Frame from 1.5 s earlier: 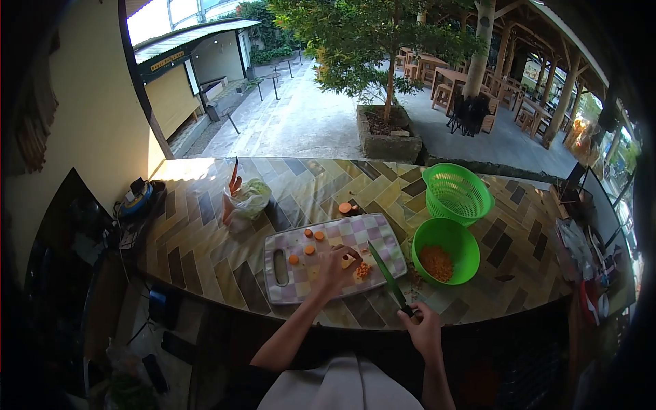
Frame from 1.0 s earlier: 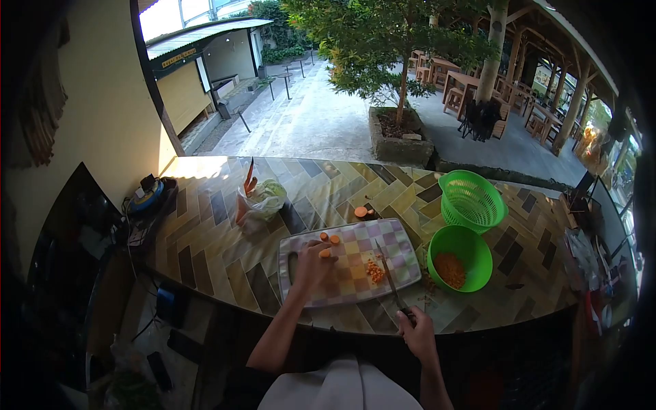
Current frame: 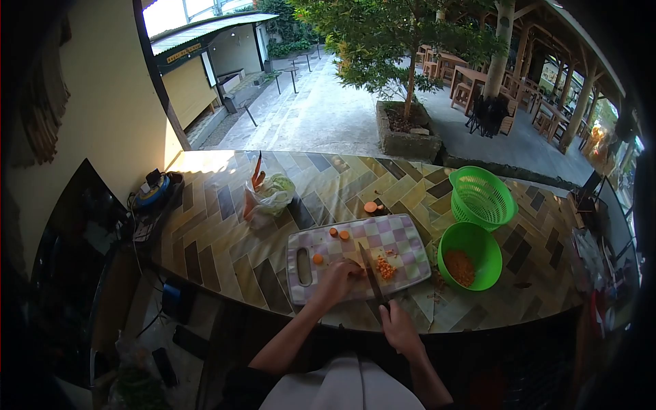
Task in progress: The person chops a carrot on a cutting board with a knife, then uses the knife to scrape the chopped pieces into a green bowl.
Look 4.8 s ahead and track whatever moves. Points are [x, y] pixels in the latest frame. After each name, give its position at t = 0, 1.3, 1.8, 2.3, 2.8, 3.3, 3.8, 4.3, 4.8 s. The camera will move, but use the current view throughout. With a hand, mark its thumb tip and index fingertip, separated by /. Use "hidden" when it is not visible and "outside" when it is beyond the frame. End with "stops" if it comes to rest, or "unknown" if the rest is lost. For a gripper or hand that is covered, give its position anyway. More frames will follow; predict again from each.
kitchen knife: [373, 281] [370, 273] [369, 273] [368, 274] [369, 272] [366, 264] stops
right hand: [381, 307]/[385, 312] [376, 298]/[384, 302] [374, 299]/[382, 301] [372, 299]/[381, 302] [371, 295]/[378, 297] [367, 286]/[375, 288] [366, 288]/[375, 290] [367, 293]/[375, 297] [366, 291]/[374, 297]

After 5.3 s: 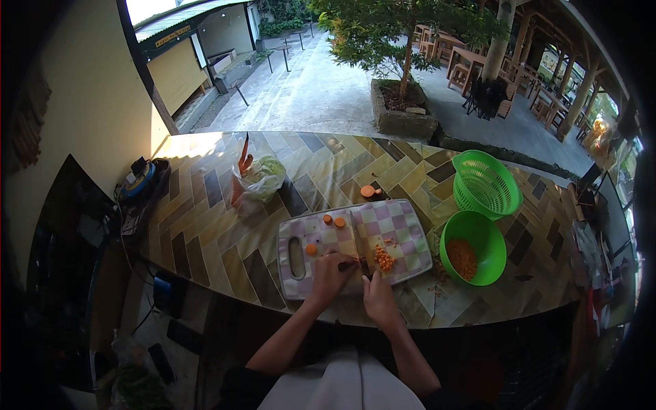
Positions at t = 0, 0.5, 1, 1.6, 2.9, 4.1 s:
kitchen knife: [361, 252] [359, 256] [365, 263] [377, 296] [413, 279] [394, 295]
left hand: [355, 267]/[355, 260] [355, 264]/[355, 259] [356, 268]/[356, 262] [368, 292]/[378, 281] [361, 269]/[373, 260] [356, 267]/[362, 260]
right hand: [363, 276]/[371, 280] [362, 284]/[370, 289] [373, 294]/[385, 286] [383, 315]/[396, 305] [417, 316]/[427, 315] [403, 318]/[409, 320]

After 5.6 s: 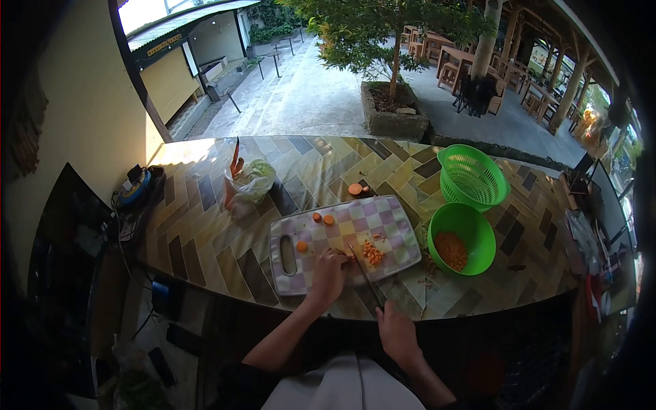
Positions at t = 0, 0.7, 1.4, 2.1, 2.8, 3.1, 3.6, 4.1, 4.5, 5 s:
kitchen knife: [367, 280] [365, 276] [363, 276] [361, 273] [365, 273] [360, 276] [368, 272] [381, 277] [398, 291] [402, 288]
left hand: [345, 265]/[349, 258] [346, 263]/[348, 258] [343, 263]/[346, 259] [340, 264]/[345, 257] [340, 264]/[344, 259] [337, 264]/[344, 258] [342, 264]/[346, 258] [364, 257]/[353, 235] [379, 257]/[366, 232] [359, 251]/[356, 244]
right hand: [377, 311]/[386, 314] [375, 304]/[384, 308] [372, 304]/[382, 309] [373, 302]/[382, 307] [374, 299]/[384, 303] [372, 303]/[381, 307] [377, 299]/[388, 301] [392, 309]/[405, 305] [409, 322]/[423, 316] [413, 320]/[425, 317]

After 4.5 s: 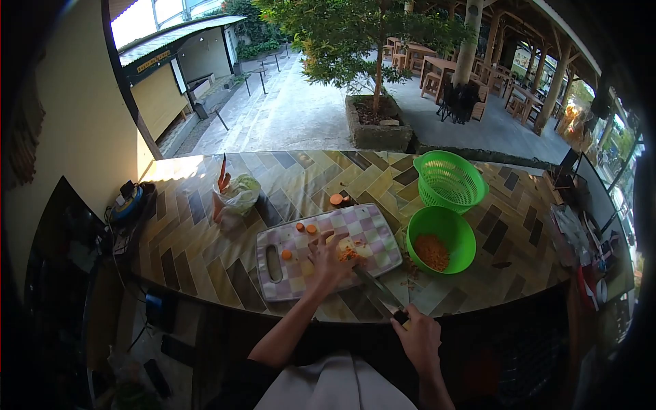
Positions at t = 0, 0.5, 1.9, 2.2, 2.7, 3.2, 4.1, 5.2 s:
kitchen knife: [379, 292] [382, 289] [344, 277] [344, 271] [336, 270] [331, 261] [327, 260] [326, 258]
carrot slice: [311, 229] [311, 229] [322, 266] stops
left hand: [360, 261]/[347, 238] [341, 257]/[338, 250] [325, 270]/[323, 265] [326, 269]/[327, 265] [323, 266]/[325, 263] stops
right hand: [392, 321]/[406, 315] [395, 319]/[408, 316] [356, 305]/[364, 312] [354, 296]/[363, 299] [346, 295]/[354, 295] [338, 286]/[347, 285] [335, 290]/[344, 289] [332, 283]/[341, 282]

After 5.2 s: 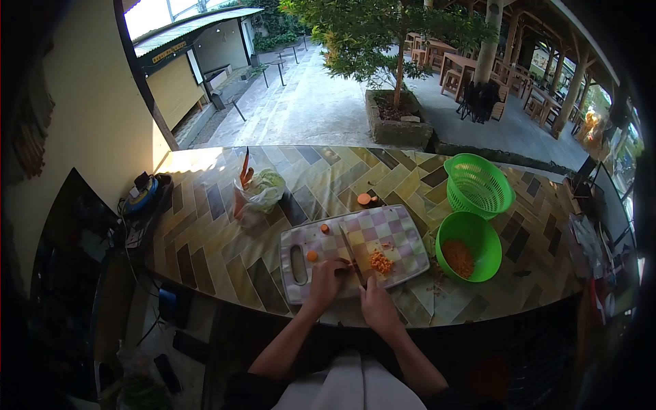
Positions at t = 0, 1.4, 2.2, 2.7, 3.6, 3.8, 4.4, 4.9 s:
kitchen knife: [354, 261] [352, 259] [352, 261] [349, 260] [370, 292] [371, 292] [398, 272] [398, 275]
left hand: [348, 272]/[351, 266] [345, 273]/[348, 265] [344, 270]/[347, 265] [342, 272]/[346, 265] [358, 285]/[365, 277] [361, 274]/[365, 268] [354, 269]/[359, 264] [347, 255]/[357, 251]
right hand: [359, 288]/[368, 286] [357, 284]/[366, 285] [358, 286]/[367, 287] [353, 289]/[363, 286] [377, 310]/[388, 298] [383, 313]/[393, 301] [406, 307]/[419, 302] [406, 312]/[419, 305]

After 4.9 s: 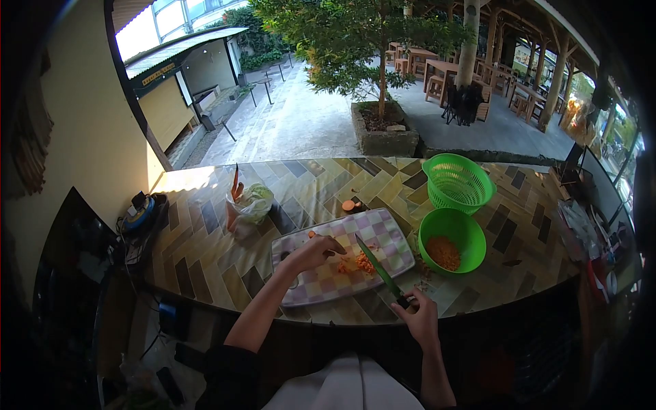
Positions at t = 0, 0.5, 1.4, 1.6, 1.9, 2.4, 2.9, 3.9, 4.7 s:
kitchen knife: [382, 272] [378, 278] [372, 291] [369, 289] [369, 290] [373, 292] [374, 290] [373, 292] [398, 288]
left hand: [334, 258]/[344, 254] [341, 256]/[347, 255] [338, 272]/[338, 267] [333, 271]/[331, 268] [336, 272]/[330, 269] [334, 268]/[335, 266] [338, 276]/[341, 267] [338, 273]/[341, 265] [367, 260]/[369, 252]
right hand: [393, 306]/[406, 299] [391, 311]/[403, 303] [381, 318]/[392, 312] [383, 316]/[392, 313] [383, 318]/[391, 314] [386, 318]/[394, 316] [387, 312]/[396, 310] [389, 313]/[399, 309] [410, 313]/[412, 320]

